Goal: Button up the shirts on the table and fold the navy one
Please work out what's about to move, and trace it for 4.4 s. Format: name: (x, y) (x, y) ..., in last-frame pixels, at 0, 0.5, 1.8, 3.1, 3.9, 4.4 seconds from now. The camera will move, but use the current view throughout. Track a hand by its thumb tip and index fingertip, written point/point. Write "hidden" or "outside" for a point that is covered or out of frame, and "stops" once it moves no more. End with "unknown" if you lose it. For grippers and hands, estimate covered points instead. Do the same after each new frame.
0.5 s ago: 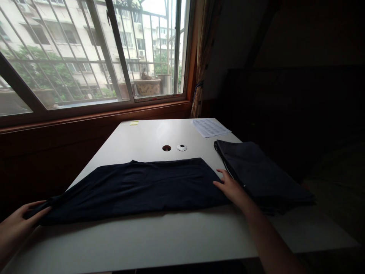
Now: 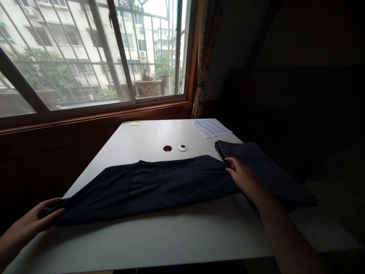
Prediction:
navy blue garment: (153, 187) (166, 188) (152, 197) (180, 195) (174, 199) (156, 199)
right hand: (228, 168)/(225, 161) (239, 156)/(238, 150) (191, 183)/(189, 168) (205, 219)/(200, 216) (189, 208)/(186, 205) (128, 255)/(135, 252)

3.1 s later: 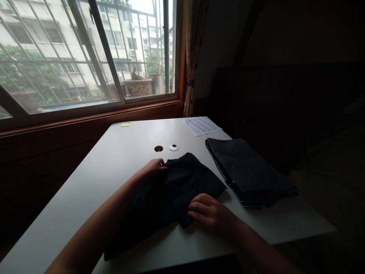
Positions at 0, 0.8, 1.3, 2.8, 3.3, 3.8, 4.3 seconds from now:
navy blue garment: (168, 196) (154, 203) (142, 203) (152, 209) stops
left hand: (167, 169)/(164, 167) (148, 148)/(146, 142) (115, 176)/(116, 171) (181, 177)/(186, 166) (178, 164)/(181, 155) (172, 179)/(179, 167) (163, 177)/(169, 167)
right hand: (194, 219)/(189, 216) (174, 210)/(169, 208) (111, 265)/(120, 261) (183, 203)/(179, 184) (190, 211)/(184, 189) (192, 210)/(185, 190) (195, 207)/(187, 192)

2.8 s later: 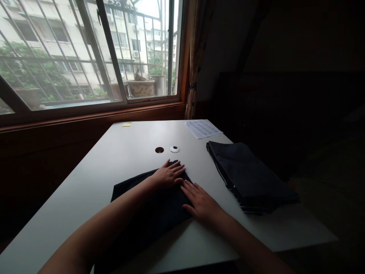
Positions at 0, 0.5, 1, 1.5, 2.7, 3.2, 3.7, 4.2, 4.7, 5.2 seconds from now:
left hand: (181, 180)/(187, 169) (178, 166)/(182, 157) (173, 181)/(180, 169) (163, 179)/(170, 169) (124, 219)/(131, 199) (154, 203)/(160, 186) (160, 178)/(162, 167) (153, 182)/(155, 167) (151, 212)/(155, 192) (142, 211)/(144, 191)
right hand: (183, 206)/(180, 186) (190, 215)/(184, 192) (192, 214)/(186, 193) (195, 210)/(187, 195) (201, 202)/(192, 198) stops

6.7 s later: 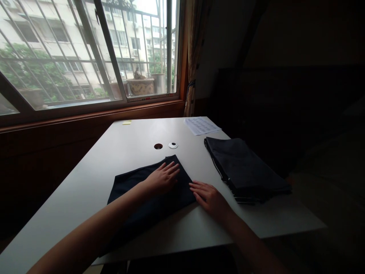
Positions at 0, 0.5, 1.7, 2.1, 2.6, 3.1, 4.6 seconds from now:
navy blue garment: (151, 202) (151, 202) (151, 202) (151, 202) (151, 202) (151, 202) (160, 201)
left hand: (176, 182)/(180, 171) (175, 164)/(178, 155) unknown
right hand: (196, 194)/(188, 190) (197, 194)/(189, 189) (197, 194)/(188, 188) (197, 194)/(188, 188) (197, 194)/(188, 189) (197, 194)/(188, 189) (198, 173)/(197, 175)

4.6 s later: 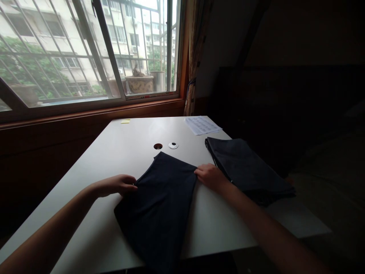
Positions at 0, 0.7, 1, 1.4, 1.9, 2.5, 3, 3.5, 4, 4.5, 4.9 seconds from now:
navy blue garment: (160, 204) (178, 201) (177, 202) (177, 202) (206, 196) (252, 141) (249, 162) (257, 163) (253, 168) (252, 170) (251, 171)
left hand: (138, 190)/(138, 191) (153, 174)/(150, 166) (158, 186)/(155, 171) (161, 198)/(159, 180) (182, 190)/(171, 168) (228, 138)/(215, 125) (229, 155)/(222, 147) (243, 153)/(240, 147) (239, 173)/(231, 164) (240, 192)/(237, 178) (226, 204)/(232, 194)
right hand: (199, 175)/(198, 177) (194, 172)/(194, 167) (196, 189)/(196, 173) (197, 203)/(197, 180) (220, 177)/(211, 167) (265, 130)/(259, 122) (259, 160)/(253, 154) unknown

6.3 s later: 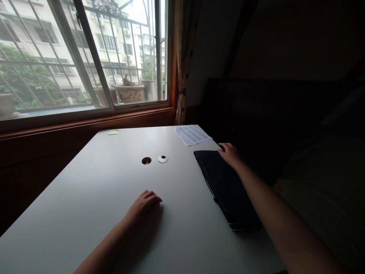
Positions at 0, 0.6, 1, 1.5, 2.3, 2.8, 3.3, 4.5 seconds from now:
right hand: (218, 150)/(218, 145) (228, 149)/(231, 150) unknown

